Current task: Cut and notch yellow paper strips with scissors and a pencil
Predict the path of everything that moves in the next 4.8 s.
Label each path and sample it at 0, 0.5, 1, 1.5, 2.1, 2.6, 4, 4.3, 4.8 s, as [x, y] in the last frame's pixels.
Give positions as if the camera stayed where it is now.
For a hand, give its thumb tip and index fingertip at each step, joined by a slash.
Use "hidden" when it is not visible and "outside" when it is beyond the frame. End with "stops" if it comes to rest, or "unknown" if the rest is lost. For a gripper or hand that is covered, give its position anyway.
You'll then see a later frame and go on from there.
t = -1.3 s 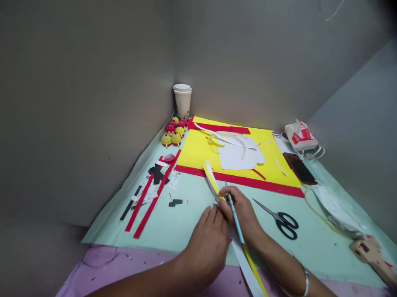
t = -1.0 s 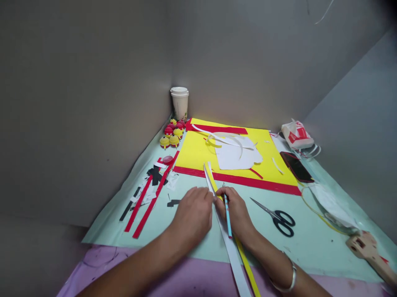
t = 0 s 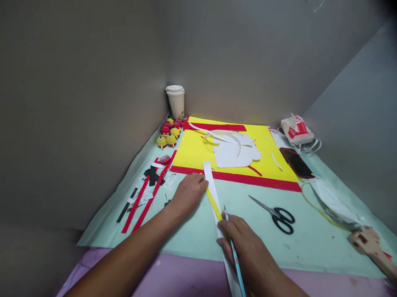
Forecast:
yellow paper strip: [223, 228] [223, 229] [223, 228] [226, 225] [221, 220] [217, 219] [215, 225] [215, 225] [218, 224]
light blue pencil: [234, 252] [230, 247] [230, 246] [232, 253] [224, 237] [215, 232] [219, 245] [218, 244] [225, 242]
left hand: [204, 187]/[208, 185] [201, 188]/[210, 179] [203, 195]/[214, 187] [204, 203]/[212, 194] [205, 196]/[204, 174] [206, 198]/[211, 189] [205, 194]/[210, 182] [205, 195]/[211, 182] [199, 197]/[208, 182]
right hand: [228, 239]/[217, 230] [225, 227]/[219, 231] [227, 224]/[222, 226] [234, 236]/[224, 236] [233, 221]/[219, 217] [221, 218]/[208, 212] [214, 226]/[205, 221] [215, 226]/[205, 219] [224, 230]/[209, 221]

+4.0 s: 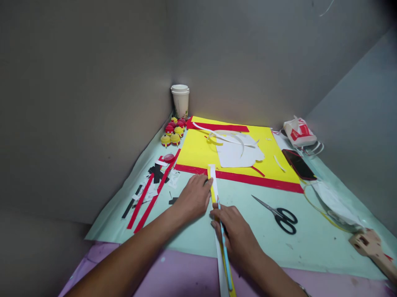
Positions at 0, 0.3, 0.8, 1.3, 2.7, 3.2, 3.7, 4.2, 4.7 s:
yellow paper strip: [219, 223] [219, 223] [222, 222] [223, 223] [228, 227] [227, 225] [226, 226] [228, 222] [221, 226]
white paper strip: [218, 224] [218, 225] [220, 222] [220, 222] [228, 225] [228, 224] [226, 226] [226, 224] [222, 225]
light blue pencil: [224, 243] [222, 241] [229, 240] [227, 237] [233, 239] [235, 241] [232, 245] [237, 246] [227, 245]
left hand: [209, 192]/[214, 181] [208, 194]/[214, 181] [202, 195]/[212, 181] [199, 190]/[208, 183] [192, 194]/[199, 193] [192, 188]/[195, 189] [200, 177]/[201, 163] [200, 179]/[204, 177] [202, 185]/[206, 184]
right hand: [218, 223]/[210, 219] [219, 223]/[209, 216] [228, 228]/[213, 218] [219, 230]/[214, 215] [232, 229]/[216, 217] [232, 232]/[216, 218] [224, 236]/[215, 225] [232, 226]/[222, 220] [227, 235]/[218, 222]

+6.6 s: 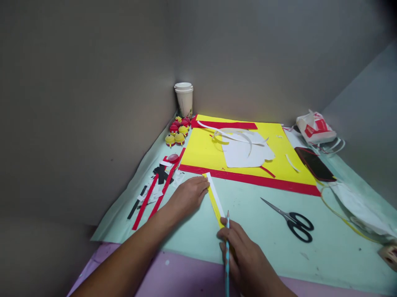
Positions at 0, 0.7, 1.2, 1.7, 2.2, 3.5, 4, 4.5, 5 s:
yellow paper strip: [223, 229] [223, 228] [223, 230] [223, 227] [222, 227] [224, 230] [225, 231] [227, 233] [227, 236]
white paper strip: [225, 226] [226, 227] [226, 227] [226, 226] [225, 225] [227, 229] [228, 230] [229, 233] [229, 235]
light blue pencil: [228, 255] [228, 257] [240, 258] [239, 183] [234, 181] [234, 184] [235, 186] [239, 195] [245, 206]
right hand: [230, 246]/[217, 239] [227, 246]/[218, 240] [230, 240]/[224, 231] [219, 176]/[215, 178] [215, 174]/[214, 178] [217, 178]/[215, 183] [218, 181]/[216, 186] [222, 190]/[219, 195] [228, 201]/[223, 205]

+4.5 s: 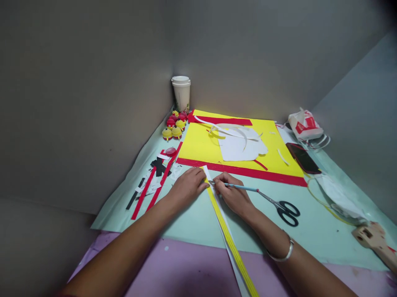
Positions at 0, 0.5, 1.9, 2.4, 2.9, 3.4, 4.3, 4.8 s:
light blue pencil: [234, 186] [240, 195] [244, 208] [251, 222] [265, 247] [247, 271] [221, 175] [210, 167]
left hand: [208, 184]/[207, 181] [208, 184]/[208, 182] [211, 190]/[207, 180] [211, 190]/[207, 180] [211, 190]/[208, 181] [211, 189]/[208, 182] [213, 199]/[214, 194] [212, 196]/[213, 188]
right hand: [219, 182]/[215, 186] [223, 191]/[219, 195] [225, 199]/[221, 202] [230, 210]/[224, 212] [237, 224]/[228, 221] [230, 244]/[221, 241] [212, 171]/[208, 168] [206, 163]/[201, 162]

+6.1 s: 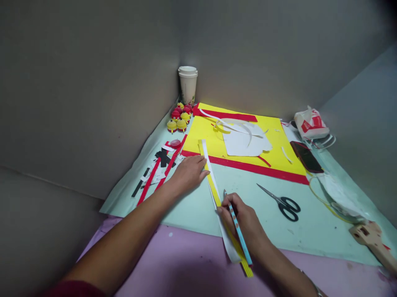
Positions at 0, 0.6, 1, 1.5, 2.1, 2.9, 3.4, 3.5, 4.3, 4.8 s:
yellow paper strip: [216, 196] [215, 196] [216, 197] [215, 197] [213, 196] [212, 197] [214, 201] [215, 202] [215, 205] [215, 206]
white paper strip: [217, 196] [217, 195] [215, 196] [216, 195] [216, 194] [216, 195] [218, 199] [218, 201] stops
light blue pencil: [237, 227] [240, 253] [245, 262] [240, 263] [236, 266] [234, 270] [235, 278] [236, 281] [257, 274] [244, 259]
left hand: [209, 171]/[208, 161] [210, 173]/[209, 162] [210, 173]/[209, 162] [209, 173]/[209, 162] [208, 173]/[208, 161] [209, 174]/[208, 160] [211, 176]/[208, 160] [211, 178]/[208, 160] [213, 183]/[209, 160] [213, 183]/[209, 160]
right hand: [220, 210]/[225, 211] [223, 230]/[225, 236] [231, 247]/[231, 253] [229, 247]/[228, 255] [228, 251]/[224, 256] [231, 258]/[224, 261] [237, 277]/[225, 271] [238, 279]/[226, 273] [243, 250]/[233, 247] [231, 237]/[221, 240]

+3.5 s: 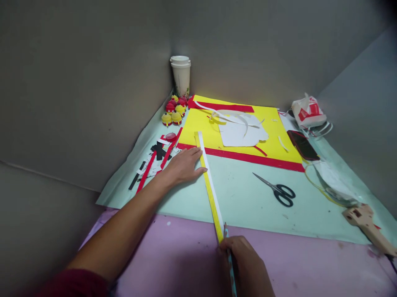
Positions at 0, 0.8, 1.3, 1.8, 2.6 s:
light blue pencil: [231, 263] [250, 255] [237, 243] [239, 242] [271, 214]
right hand: [233, 261]/[222, 256] [237, 235]/[227, 232] [226, 223]/[216, 226] [225, 223]/[216, 227] [240, 198]/[228, 191]

